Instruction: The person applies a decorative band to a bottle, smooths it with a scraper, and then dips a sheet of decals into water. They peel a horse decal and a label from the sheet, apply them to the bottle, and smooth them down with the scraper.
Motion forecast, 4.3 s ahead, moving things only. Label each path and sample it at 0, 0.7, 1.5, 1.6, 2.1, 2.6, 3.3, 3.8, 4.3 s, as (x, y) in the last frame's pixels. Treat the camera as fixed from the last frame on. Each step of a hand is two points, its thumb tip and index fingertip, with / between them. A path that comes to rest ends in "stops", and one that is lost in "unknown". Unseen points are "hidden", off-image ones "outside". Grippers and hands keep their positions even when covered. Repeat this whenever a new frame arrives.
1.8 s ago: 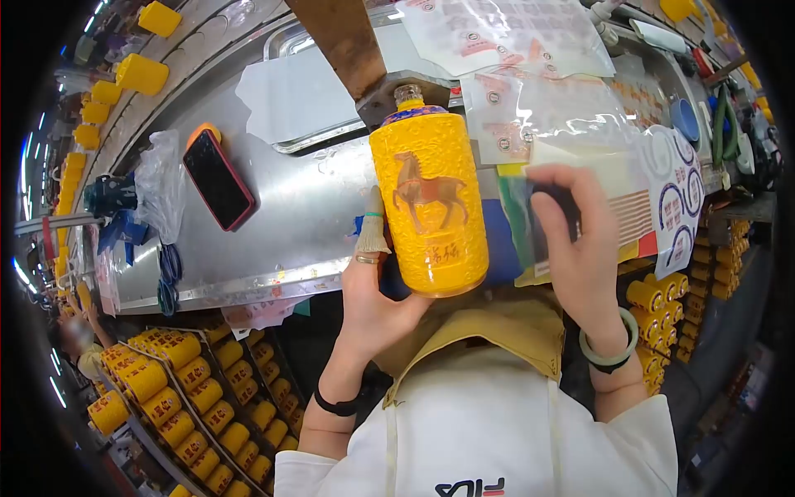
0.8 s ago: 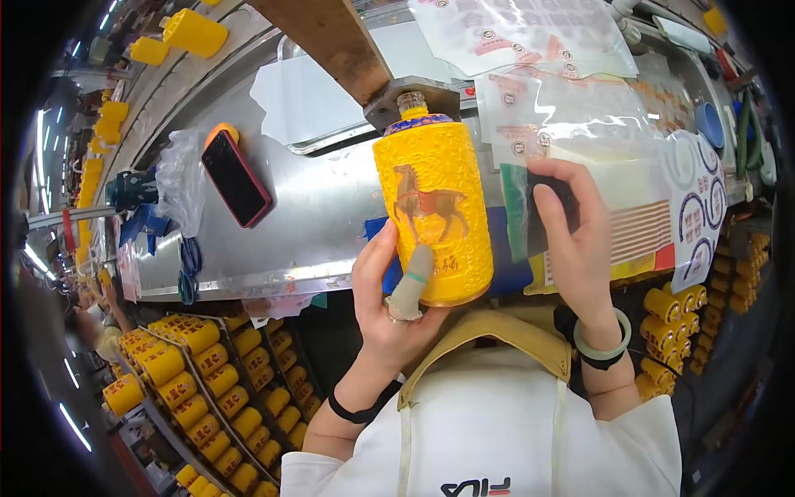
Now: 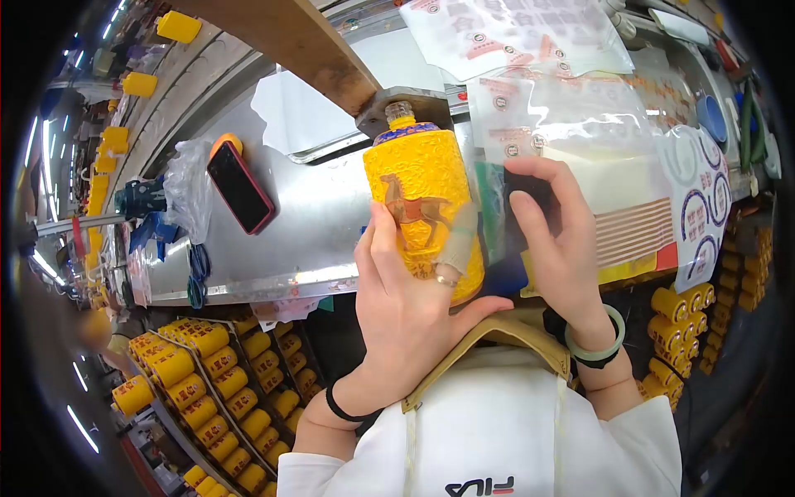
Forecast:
green and black scraper: (509, 209) (400, 136) (555, 176) (580, 178) (445, 78) (498, 28) outside (745, 293) hidden
blank white backing sheet: (317, 109) (317, 109) (317, 109) (317, 109) (317, 109) (324, 98) outside (775, 242) hidden
left hand: (491, 303)/(450, 215) (450, 288)/(372, 224) (473, 292)/(386, 212) (471, 290)/(384, 214) (459, 285)/(379, 216) (456, 284)/(385, 210) (468, 286)/(380, 215) (475, 280)/(384, 210) (462, 274)/(377, 220)
right hand: (520, 197)/(515, 167) (432, 153)/(392, 127) (562, 163)/(561, 121) (557, 179)/(554, 140) (440, 84)/(441, 68) (390, 50)/(388, 45) outside (759, 288)/(758, 276) (712, 252)/(708, 250)

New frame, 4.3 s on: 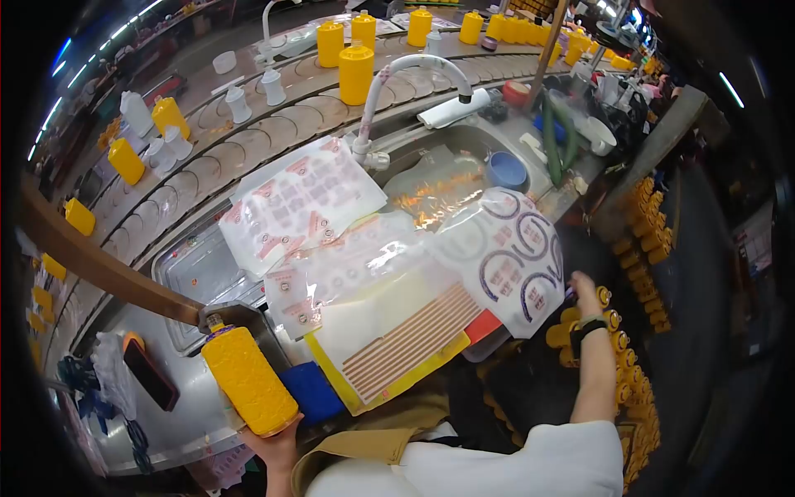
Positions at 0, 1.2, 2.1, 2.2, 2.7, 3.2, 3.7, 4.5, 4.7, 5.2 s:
yellow bottle: (250, 379) (251, 397) (249, 391) (250, 390) (253, 394) (249, 381) stops
green and black scraper: hidden hidden hidden hidden hidden hidden (376, 72) (156, 154) (123, 178) (179, 208)
horse decal sheet: (437, 193) (436, 207) (449, 208) (444, 206) (445, 198) (428, 164) (306, 108) (105, 256) (113, 245) (194, 290)
left hand: (295, 410)/(223, 387) (292, 399)/(223, 382) (293, 394)/(230, 376) (294, 395)/(232, 377) (284, 406)/(235, 392) (288, 446)/(218, 390) (128, 374)/(127, 328) (100, 283)/(99, 265) (108, 270)/(109, 251) (153, 308)/(152, 299)
right hand: (573, 267)/(570, 268) (412, 199)/(412, 193) (434, 197)/(422, 194) (435, 191)/(424, 190) (452, 176)/(442, 174) (460, 127)/(454, 126) (333, 54)/(324, 45) (86, 243)/(90, 239) (98, 226)/(103, 221) (191, 217)/(199, 214)

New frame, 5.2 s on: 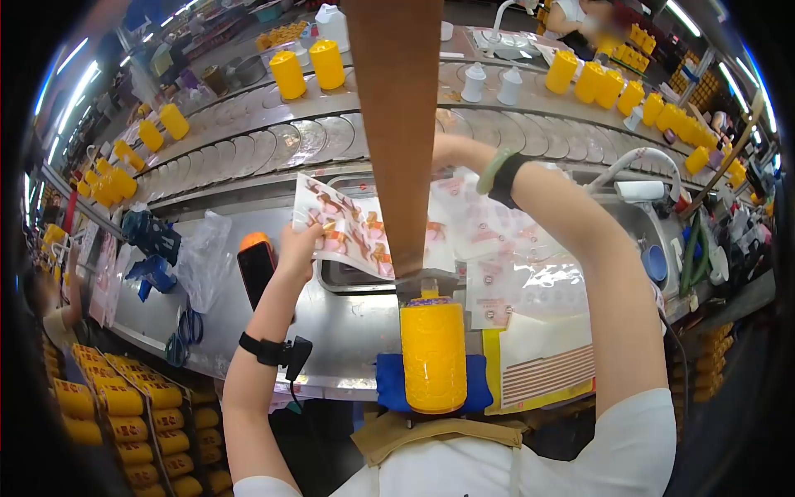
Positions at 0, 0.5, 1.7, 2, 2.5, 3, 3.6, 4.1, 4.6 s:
green and black scraper: (431, 155) (418, 178) (612, 262) (598, 265) (572, 269) (545, 274) hidden hidden hidden
translucent sheet with pink marks: (497, 221) (497, 221) (497, 221) (497, 221) (497, 221) (497, 221) (511, 210) stops
left hand: (323, 228)/(322, 217) (320, 246)/(312, 237) (445, 402)/(404, 348) (444, 402)/(408, 352) stops
right hand: (403, 163)/(409, 164) (416, 187)/(416, 183) (601, 261)/(608, 260) (615, 253)/(618, 249) (593, 256)/(599, 247) (541, 276)/(538, 267) (575, 219)/(575, 213) (551, 180)/(550, 174) (556, 172)/(556, 169)

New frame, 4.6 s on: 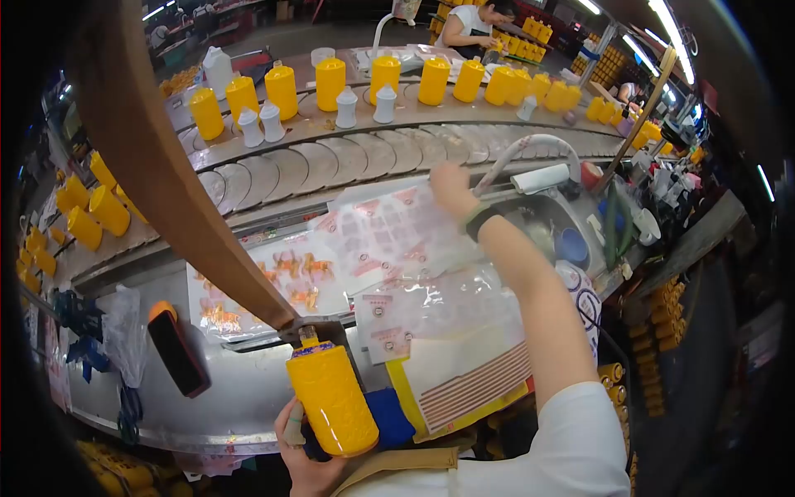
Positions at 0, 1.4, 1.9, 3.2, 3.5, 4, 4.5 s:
green and black scraper: hidden hidden (524, 234) hidden hidden (611, 331) (543, 343)
translucent sheet with pink marks: (397, 230) (386, 226) (459, 244) (598, 344) hidden hidden hidden
left hand: (353, 440)/(302, 403) (352, 441)/(305, 404) (352, 441)/(303, 405) (318, 454)/(290, 399) (313, 454)/(283, 396) (318, 441)/(288, 399) (371, 470)/(302, 409)
right hand: (440, 182)/(440, 179) (408, 208)/(398, 198) (506, 216)/(496, 205) (604, 343)/(605, 344) (602, 342)/(605, 341) (599, 321)/(603, 315) (516, 343)/(511, 333)

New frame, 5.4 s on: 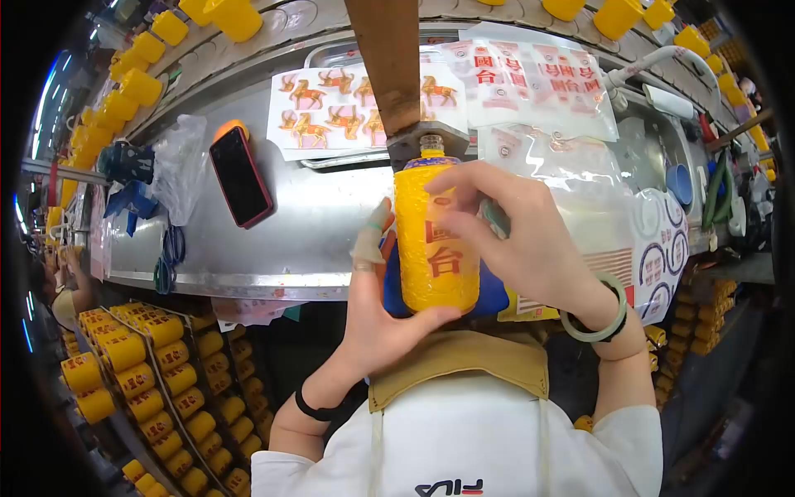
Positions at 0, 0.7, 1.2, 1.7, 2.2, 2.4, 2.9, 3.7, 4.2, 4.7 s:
green and black scraper: (494, 216) (491, 174) (491, 172) (503, 217) stops
red Chinese character decal: (442, 239) (441, 222) stops
left hand: (459, 309)/(391, 206) (446, 247)/(411, 183) (451, 245)/(409, 186) (430, 214)/(399, 166) stops
right hand: (452, 221)/(443, 189) (437, 182)/(448, 155) (436, 181)/(447, 157) (451, 214)/(467, 163) (449, 218)/(465, 165) (451, 217)/(465, 166) (452, 217)/(465, 166) (450, 217)/(466, 166) (457, 211)/(466, 166) (448, 218)/(465, 165)

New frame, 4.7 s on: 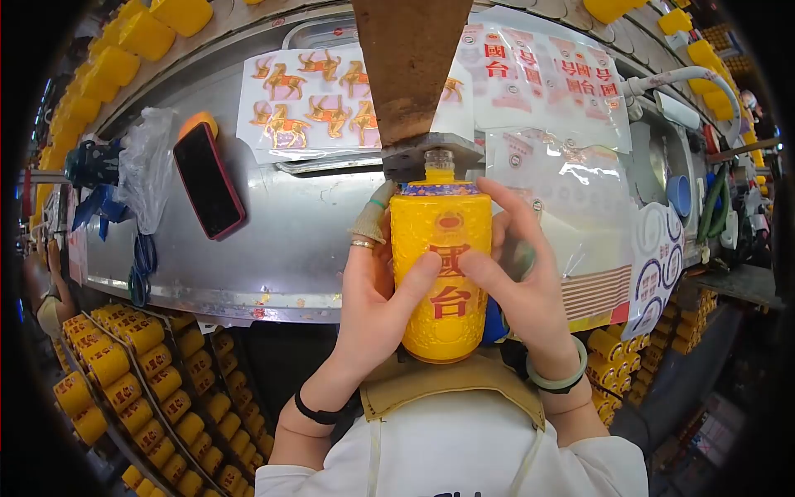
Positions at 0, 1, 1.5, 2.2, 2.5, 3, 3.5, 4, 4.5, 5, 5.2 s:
green and black scraper: (522, 258) (526, 256) (525, 256) (519, 216) (516, 170) (452, 203) (528, 208) (513, 277) stops
left hand: (434, 257)/(396, 186) (426, 249)/(394, 186) (436, 259)/(397, 188) (449, 265)/(403, 190) (451, 263)/(404, 192) (452, 263)/(409, 192) (435, 271)/(396, 197) (447, 301)/(400, 213) (435, 292)/(400, 214) unknown
right hand: (459, 261)/(480, 190) (462, 261)/(479, 189) (463, 258)/(479, 189) (478, 223)/(483, 177) (533, 177)/(520, 134) (493, 179)/(457, 154) (540, 187)/(522, 163) (466, 295)/(480, 225) stops

